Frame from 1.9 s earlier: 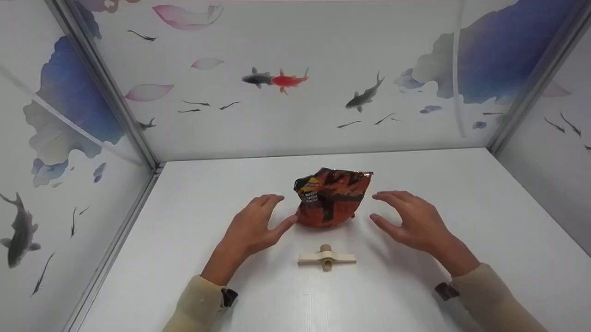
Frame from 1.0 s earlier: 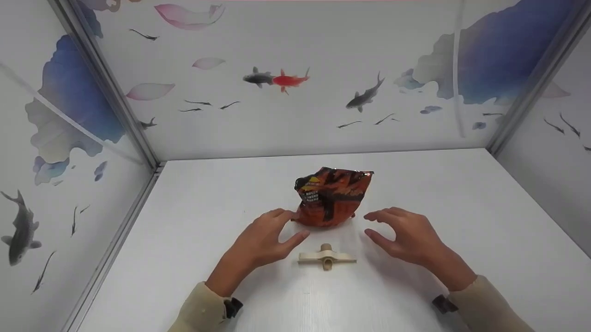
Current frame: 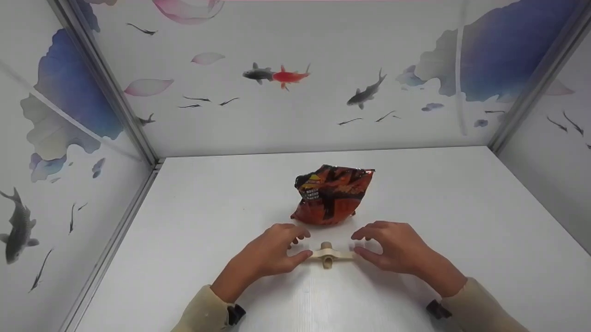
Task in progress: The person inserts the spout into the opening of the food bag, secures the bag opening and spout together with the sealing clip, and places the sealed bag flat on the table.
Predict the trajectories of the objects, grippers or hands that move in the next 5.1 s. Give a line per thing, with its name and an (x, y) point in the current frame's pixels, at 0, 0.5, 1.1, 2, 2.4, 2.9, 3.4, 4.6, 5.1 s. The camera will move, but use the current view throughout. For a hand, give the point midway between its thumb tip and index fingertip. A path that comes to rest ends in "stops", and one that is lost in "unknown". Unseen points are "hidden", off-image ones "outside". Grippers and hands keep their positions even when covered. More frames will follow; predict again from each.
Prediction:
cream plastic sealing clip: (328, 255) (327, 254) (327, 253) (327, 247) (326, 237) (331, 226) stops
beige capped spout: (327, 252) (326, 252) (326, 251) (327, 242) (326, 229) (325, 221) stops
left hand: (314, 246) (314, 251) (313, 253) (314, 245) (320, 232) (331, 222) stops
right hand: (358, 245) (355, 255) (358, 258) (357, 252) (352, 240) (350, 226) stops

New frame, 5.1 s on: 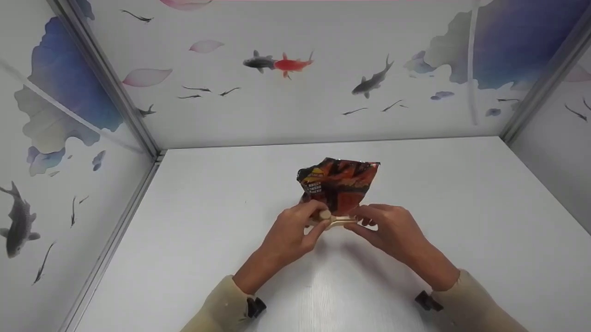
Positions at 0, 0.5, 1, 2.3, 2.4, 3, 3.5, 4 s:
cream plastic sealing clip: (335, 221) (335, 225) (333, 228) (327, 242) stops
beige capped spout: (325, 216) (324, 216) (323, 216) (308, 202) (307, 201) (301, 195) (297, 188) (293, 181)
left hand: (334, 219) (332, 219) (331, 219) (318, 204) (316, 203) (308, 194) (303, 186) (298, 178)
right hand: (352, 224) (352, 235) (352, 243) (358, 256) (358, 258) (351, 242) (354, 214) (352, 180)

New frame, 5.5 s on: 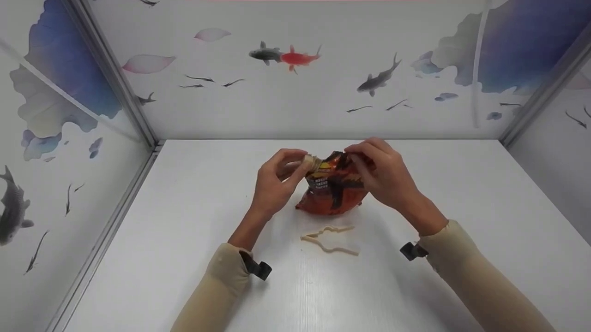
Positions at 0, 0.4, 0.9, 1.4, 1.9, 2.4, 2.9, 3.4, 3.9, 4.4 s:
left hand: (314, 160) (313, 166) (313, 167) (313, 166) (315, 166) (316, 166) (303, 169) (306, 216) (316, 240) (317, 241)
right hand: (352, 157) (353, 157) (352, 158) (322, 167) (324, 165) (325, 169) stops

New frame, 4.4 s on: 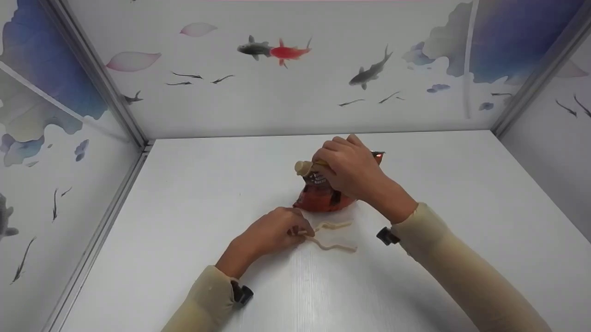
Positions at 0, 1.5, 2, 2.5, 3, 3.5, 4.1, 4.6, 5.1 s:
cream plastic sealing clip: (326, 236) (282, 197) (280, 197) (293, 187) (299, 179) (301, 179) (303, 179) stops
left hand: (313, 238) (266, 207) (263, 207) (275, 198) (285, 190) (293, 183) (296, 181) stops

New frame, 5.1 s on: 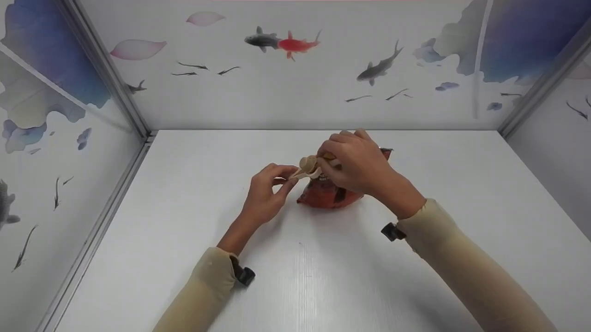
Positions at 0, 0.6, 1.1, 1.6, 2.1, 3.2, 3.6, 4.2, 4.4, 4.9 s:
orange and black snack bag: (332, 185) (333, 184) (336, 182) (337, 182) (336, 182) (338, 183) (339, 182) (341, 180) stops
left hand: (303, 177) (303, 177) (310, 176) (321, 167) (320, 167) (320, 170) (320, 171) (320, 168) (320, 167) (326, 175)
right hand: (326, 162) (326, 156) (333, 159) (334, 161) (330, 158) (336, 159) (336, 160) (341, 157) (354, 160) (376, 173)

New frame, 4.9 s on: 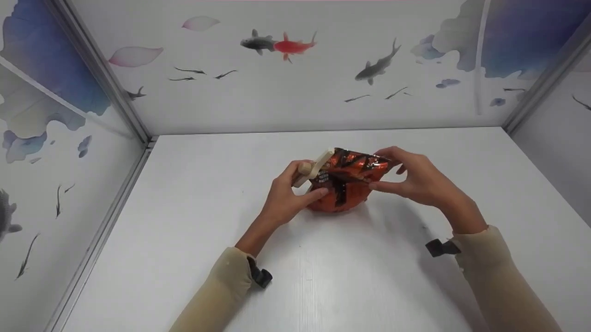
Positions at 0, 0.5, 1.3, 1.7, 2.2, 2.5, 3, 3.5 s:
orange and black snack bag: (343, 180) (343, 179) (342, 178) (342, 180) (346, 188) (344, 192) (343, 196) (342, 197)
cream plastic sealing clip: (316, 168) (315, 167) (312, 164) (311, 164) (311, 173) (312, 173) (311, 177) (310, 179)
beige capped spout: (306, 169) (305, 168) (303, 164) (302, 162) (305, 169) (303, 173) (304, 179) (303, 181)
left hand: (325, 178) (325, 181) (323, 176) (322, 174) (321, 176) (317, 177) (313, 183) (311, 183)
right hand: (375, 174) (373, 188) (375, 187) (373, 186) (372, 189) (371, 191) stops

